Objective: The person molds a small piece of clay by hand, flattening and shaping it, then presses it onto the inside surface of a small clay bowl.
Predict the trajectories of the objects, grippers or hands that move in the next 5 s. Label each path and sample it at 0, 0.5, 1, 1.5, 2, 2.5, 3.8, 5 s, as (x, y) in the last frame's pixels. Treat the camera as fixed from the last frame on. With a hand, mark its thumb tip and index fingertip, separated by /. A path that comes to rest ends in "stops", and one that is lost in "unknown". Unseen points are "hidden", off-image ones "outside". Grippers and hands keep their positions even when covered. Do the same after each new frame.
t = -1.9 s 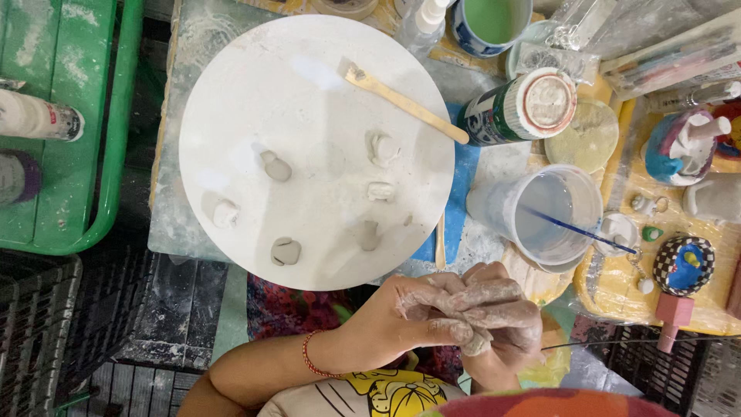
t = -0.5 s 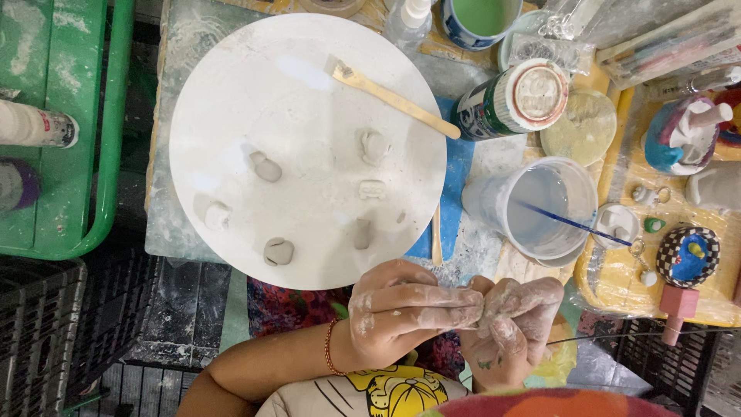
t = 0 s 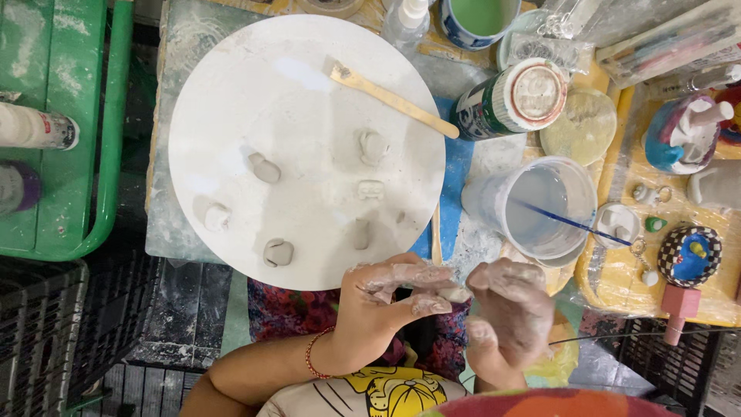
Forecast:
small grey clay lump: (454, 294) (460, 312) (461, 324) (445, 290) (428, 255) (411, 219) stops
left hand: (439, 306)/(446, 277) (447, 317)/(444, 298) (459, 331)/(465, 310) (418, 286)/(427, 268) (406, 232)/(402, 216) (414, 263)/(460, 212) (350, 256)/(450, 207) (409, 355)/(415, 340)
right hand: (472, 317)/(498, 284) (457, 321)/(474, 309) (483, 322)/(494, 316) (444, 292)/(461, 280) (420, 301)/(441, 299) (436, 317)/(439, 307) (406, 323)/(423, 311) (449, 341)/(459, 341)

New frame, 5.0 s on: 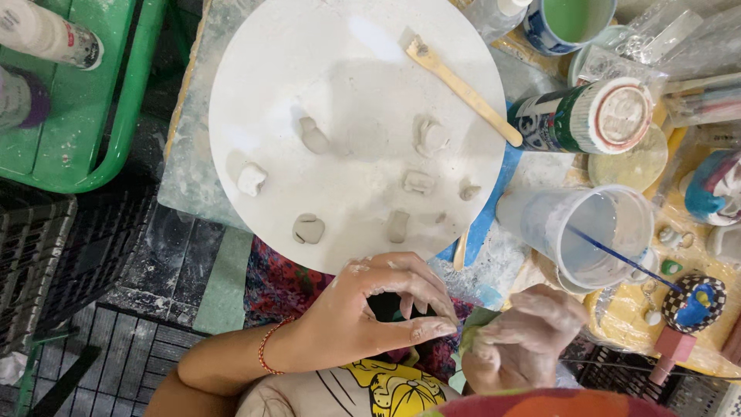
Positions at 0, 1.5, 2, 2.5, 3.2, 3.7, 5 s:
tiny flattened clay piece: hidden (455, 333) (450, 331) (458, 318) (448, 310) (441, 305) hidden
left hand: (442, 334)/(449, 319) (442, 348)/(453, 331) (433, 350)/(441, 325) (423, 331)/(444, 312) (428, 341)/(415, 313) (420, 315)/(425, 300) (415, 305)/(407, 269)
right hand: (479, 326)/(489, 328) (450, 344)/(467, 328) (484, 332)/(493, 318) (485, 327)/(480, 312) (490, 326)/(478, 311) (473, 311)/(465, 301) (457, 306)/(488, 274)

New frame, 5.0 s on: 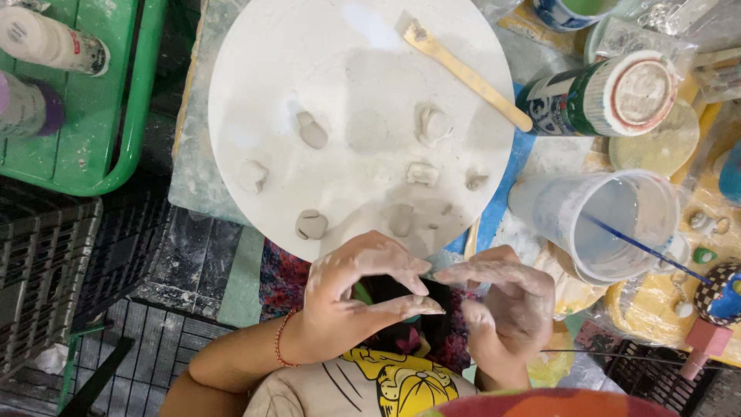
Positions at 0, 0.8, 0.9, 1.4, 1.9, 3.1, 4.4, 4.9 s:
tiny flattened clay piece: hidden hidden hidden (417, 308) hidden (420, 303) (417, 300) (462, 302)
left hand: (420, 301)/(410, 265) (356, 250)/(462, 202) (363, 231)/(484, 197) (374, 200)/(496, 180) (362, 196)/(473, 160) (306, 255)/(445, 174) (323, 276)/(436, 189) (452, 315)/(471, 304)
right hand: (465, 303)/(498, 270) (422, 329)/(428, 316) (417, 334)/(429, 317) (415, 327)/(446, 306) (433, 344)/(447, 303) (414, 320)/(443, 296) (421, 310)/(440, 293) (476, 319)/(492, 309)

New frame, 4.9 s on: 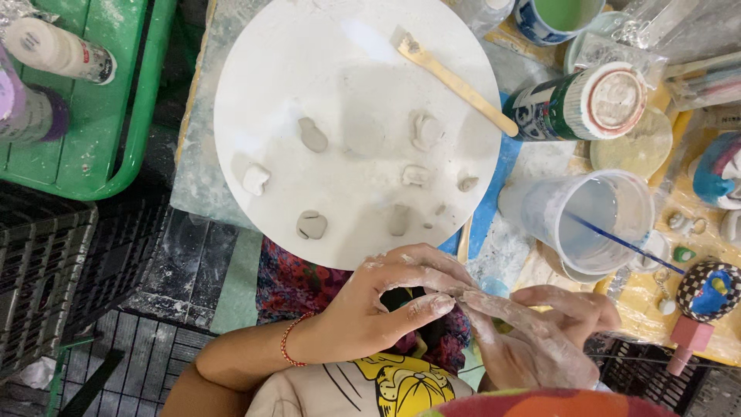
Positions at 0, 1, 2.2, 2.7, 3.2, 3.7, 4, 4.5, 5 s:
tiny flattened clay piece: (456, 295) (457, 310) (461, 305) (474, 308) (470, 308) (466, 306) (472, 313) (473, 327) (472, 321)
left hand: (446, 305)/(464, 295) (448, 322)/(461, 302) (447, 310)/(456, 296) (453, 313)/(459, 297) (449, 316)/(461, 299) (449, 313)/(458, 299) (454, 315)/(465, 285) (446, 334)/(470, 320) (444, 324)/(473, 312)
right hand: (471, 314)/(485, 302) (456, 311)/(554, 293) (449, 321)/(484, 297) (459, 324)/(491, 302) (459, 327)/(492, 304) (454, 321)/(486, 301) (461, 328)/(489, 299) (465, 340)/(483, 313) (464, 331)/(478, 307)

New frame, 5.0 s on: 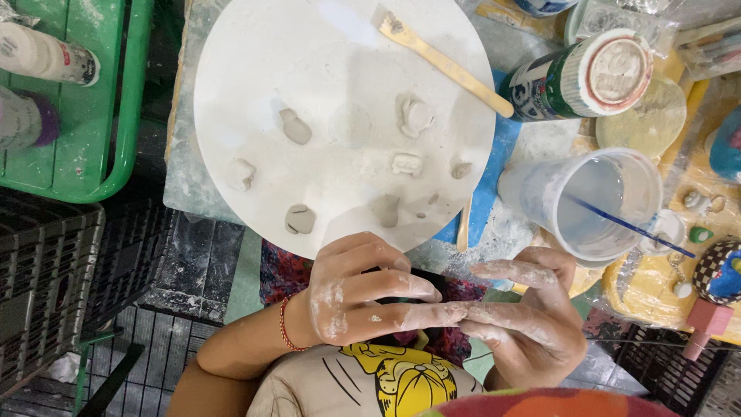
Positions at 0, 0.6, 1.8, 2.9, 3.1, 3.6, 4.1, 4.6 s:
tiny flattened clay piece: (460, 317) hidden (440, 257) (416, 251) (416, 249) (416, 252) hidden hidden
small grey clay bowl: (389, 211) (389, 211) hidden (410, 254) (411, 253) (410, 256) (416, 255) (415, 252)
left hand: (429, 320)/(457, 309) (446, 313)/(449, 297) (394, 245)/(394, 204) (402, 252)/(411, 221) (406, 250)/(409, 225) (405, 248)/(411, 221) (409, 248)/(408, 225) (406, 258)/(407, 224)
right hand: (453, 327)/(466, 302) (467, 313)/(471, 281) (446, 263)/(462, 250) (416, 251)/(434, 244) (416, 255)/(436, 244) (419, 255)/(433, 246) (415, 250)/(431, 241) (409, 258)/(424, 245)

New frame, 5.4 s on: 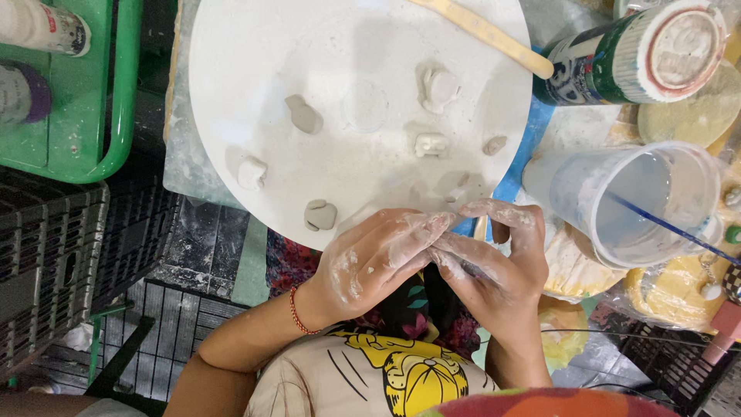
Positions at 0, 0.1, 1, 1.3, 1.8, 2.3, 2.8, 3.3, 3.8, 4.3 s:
small grey clay bowl: hidden hidden (438, 241) (437, 241) (436, 242) (436, 241) (430, 232) (435, 236) (453, 286) (453, 286)
left hand: (429, 259)/(440, 220) (430, 259)/(441, 219) (428, 260)/(436, 221) (428, 261)/(432, 219) (425, 265)/(435, 219) (430, 263)/(430, 205) (422, 253)/(429, 206) (427, 241)/(425, 193) (448, 303)/(450, 265) (435, 309)/(444, 288)
right hand: (436, 253)/(444, 234) (435, 252)/(443, 230) (438, 255)/(453, 238) (435, 257)/(445, 235) (457, 268)/(439, 247) (498, 276)/(477, 240) (431, 252)/(459, 232) (445, 240)/(469, 235) (462, 288)/(472, 279) (459, 289)/(467, 280)

